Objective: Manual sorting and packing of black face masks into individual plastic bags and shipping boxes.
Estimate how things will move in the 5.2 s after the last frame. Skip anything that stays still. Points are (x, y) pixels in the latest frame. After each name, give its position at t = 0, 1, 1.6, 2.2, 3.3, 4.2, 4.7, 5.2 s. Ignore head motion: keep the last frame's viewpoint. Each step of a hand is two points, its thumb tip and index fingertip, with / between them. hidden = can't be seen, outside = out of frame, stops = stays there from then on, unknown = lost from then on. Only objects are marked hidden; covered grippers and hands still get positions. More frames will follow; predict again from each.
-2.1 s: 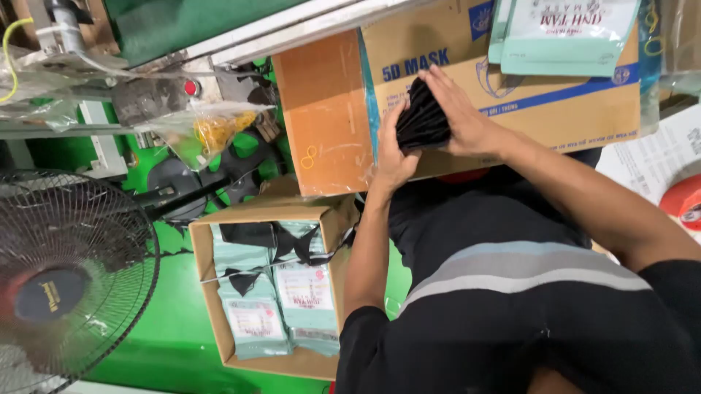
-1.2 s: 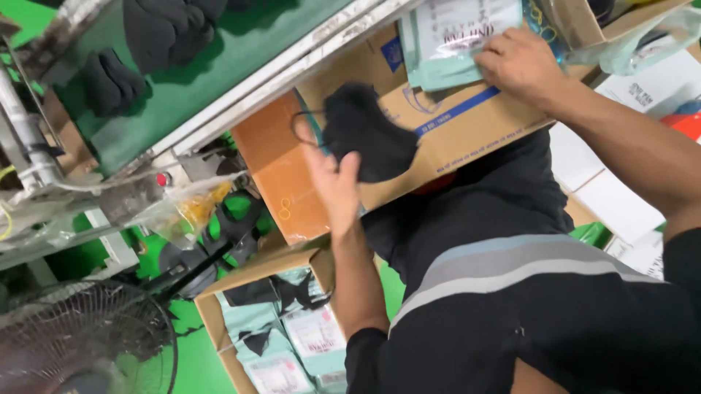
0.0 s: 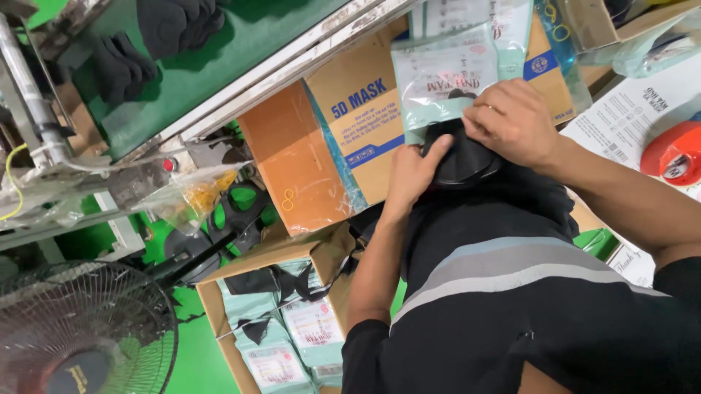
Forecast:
stack of black face masks: (462, 151) (447, 109) (446, 155) hidden (455, 176) (375, 108) stops
mint green plastic mask bag: (446, 83) (448, 72) (440, 150) (449, 165) (454, 154) (369, 90) stops
stack of black face masks: (179, 24) (179, 24) (179, 24) (179, 24) (179, 24) outside outside outside
left hand: (452, 140)/(437, 127) (436, 142)/(434, 136) (423, 154)/(419, 142) (437, 172)/(438, 165) (403, 164)/(401, 157) outside outside outside
right hand: (467, 118)/(473, 114) (449, 132)/(444, 121) (454, 166)/(460, 123) (467, 153)/(463, 148) (472, 135)/(472, 132) (443, 114)/(438, 84) outside unknown

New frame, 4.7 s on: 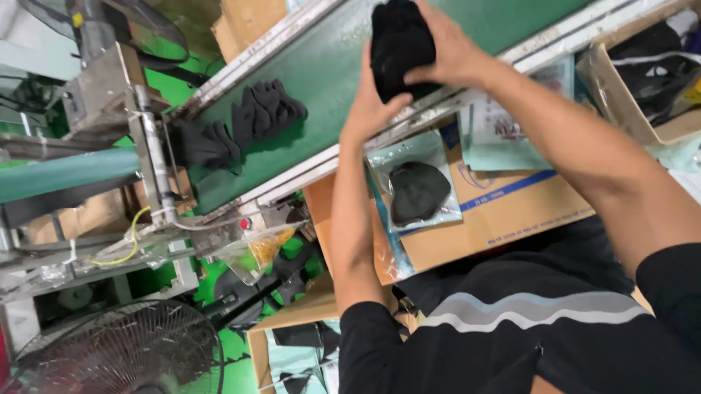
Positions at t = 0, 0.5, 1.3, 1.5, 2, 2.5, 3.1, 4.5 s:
stack of black face masks: (401, 49) (411, 86) (462, 188) (500, 177) (501, 206) (493, 212) (492, 197) (508, 249)
mint green plastic mask bag: (517, 118) (517, 118) (515, 121) (516, 122) (504, 142) (504, 148) (505, 193) (501, 233)
left hand: (406, 93)/(371, 38) (401, 100)/(368, 63) (437, 206)/(409, 167) (476, 193)/(462, 162) (485, 204)/(474, 194) (474, 219)/(473, 208) (471, 208)/(471, 197) (482, 246)/(483, 241)

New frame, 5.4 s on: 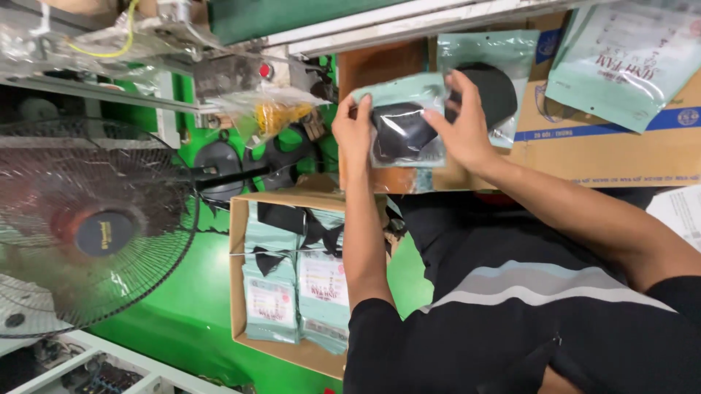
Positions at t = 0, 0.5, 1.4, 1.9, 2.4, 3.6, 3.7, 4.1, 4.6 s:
stack of black face masks: outside outside outside outside (600, 107) (619, 130) (633, 110) (613, 131) (626, 191)
mint green plastic mask bag: (624, 60) (624, 60) (624, 60) (624, 60) (652, 55) (680, 35) (650, 64) (602, 121) (607, 170)
left hand: (369, 100)/(360, 96) outside outside outside (555, 118)/(539, 94) (575, 144)/(578, 138) (568, 137)/(573, 138) (556, 133)/(560, 125) (596, 182)/(598, 149)
right hand: (434, 114)/(449, 84) (518, 165)/(519, 141) outside (656, 49)/(670, 23) (633, 119)/(642, 110) (652, 110)/(668, 77) (621, 127)/(629, 101) (559, 222)/(552, 205) (630, 179)/(634, 165)

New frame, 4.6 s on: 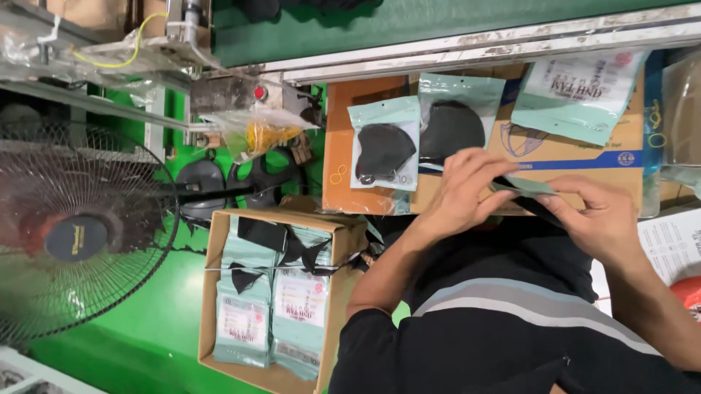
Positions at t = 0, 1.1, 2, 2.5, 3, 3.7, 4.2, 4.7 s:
stack of black face masks: (531, 201) (517, 205) (406, 158) (407, 148) stops
mint green plastic mask bag: (528, 190) (516, 195) (408, 145) (408, 136) stops
left hand: (511, 195)/(510, 166) (488, 197)/(491, 185) (379, 122)/(367, 119) (343, 32)/(334, 23) (337, 19)/(333, 18) (335, 23)/(333, 22) (338, 23)/(336, 22) (292, 2)/outside
right hand: (544, 197)/(546, 186) (541, 183)/(539, 183) (432, 137)/(451, 106) (473, 163)/(481, 138) (490, 154)/(491, 143) (488, 153)/(486, 145) stops

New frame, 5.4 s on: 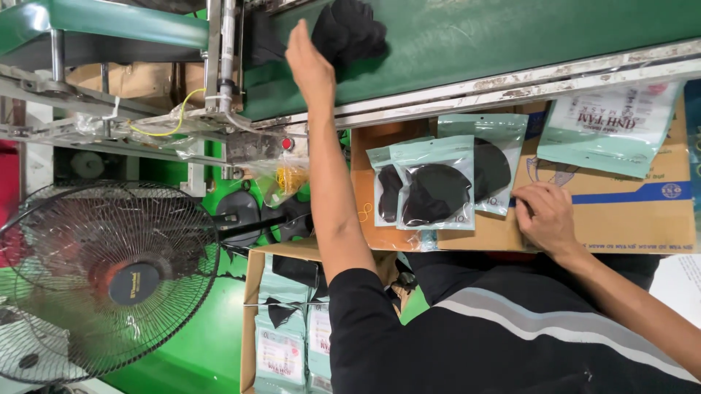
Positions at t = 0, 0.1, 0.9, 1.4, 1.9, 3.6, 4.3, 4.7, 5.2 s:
black face mask with gray lining: hidden hidden (434, 136) (464, 177) (503, 181) (606, 197) (588, 217) (574, 201) hidden
stack of black face masks: (350, 31) (357, 29) (353, 67) (353, 67) (353, 67) (403, 21) (605, 206) (586, 193) (579, 210)
left hand: (311, 45)/(302, 21) (335, 47)/(332, 20) (407, 120)/(410, 110) (365, 172)/(364, 162) (287, 183)/(279, 182) (385, 48)/(389, 12) (534, 216)/(574, 192) (544, 207)/(555, 166) (544, 225)/(549, 182)
right hand: (520, 201)/(516, 194) (520, 202)/(516, 194) (470, 153)/(465, 116) (569, 152)/(563, 178) outside (619, 191)/(601, 178) (658, 212)/(581, 203) (634, 240)/(686, 187) (561, 223)/(598, 184)

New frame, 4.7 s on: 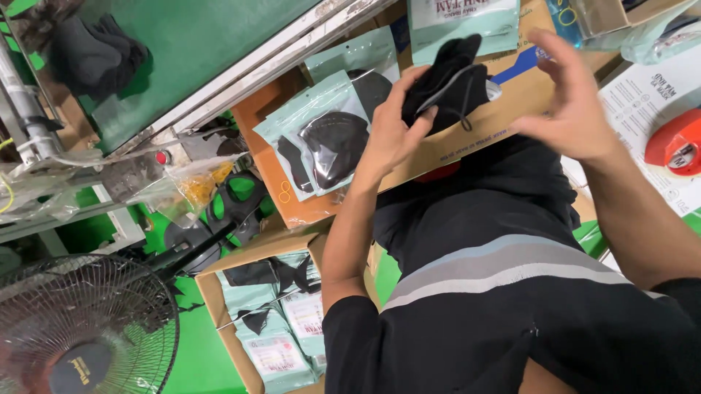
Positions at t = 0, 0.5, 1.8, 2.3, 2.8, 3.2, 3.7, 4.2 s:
black face mask with gray lining: (455, 96) hidden (462, 140) (437, 115) (404, 85) (450, 46) (443, 49) hidden
stack of black face masks: (444, 85) (458, 104) (454, 111) (447, 106) (385, 84) (459, 70) (449, 72) (459, 100)
mint green plastic mask bag: (464, 20) (464, 20) (464, 20) (464, 20) (450, 25) (472, 10) (463, 12) (458, 38)
left hand: (432, 115)/(422, 70) (449, 131)/(433, 87) (443, 129)/(417, 89) (434, 130)/(413, 94) (370, 116)/(311, 84) (441, 81)/(423, 60) (426, 87)/(434, 75) (434, 87)/(435, 88)
right hand: (517, 110)/(540, 37) (461, 122)/(472, 69) (461, 134)/(475, 65) (472, 118)/(472, 82) (481, 52)/(479, 44) (471, 61)/(477, 54) (469, 64)/(471, 55) (468, 81)/(474, 72)

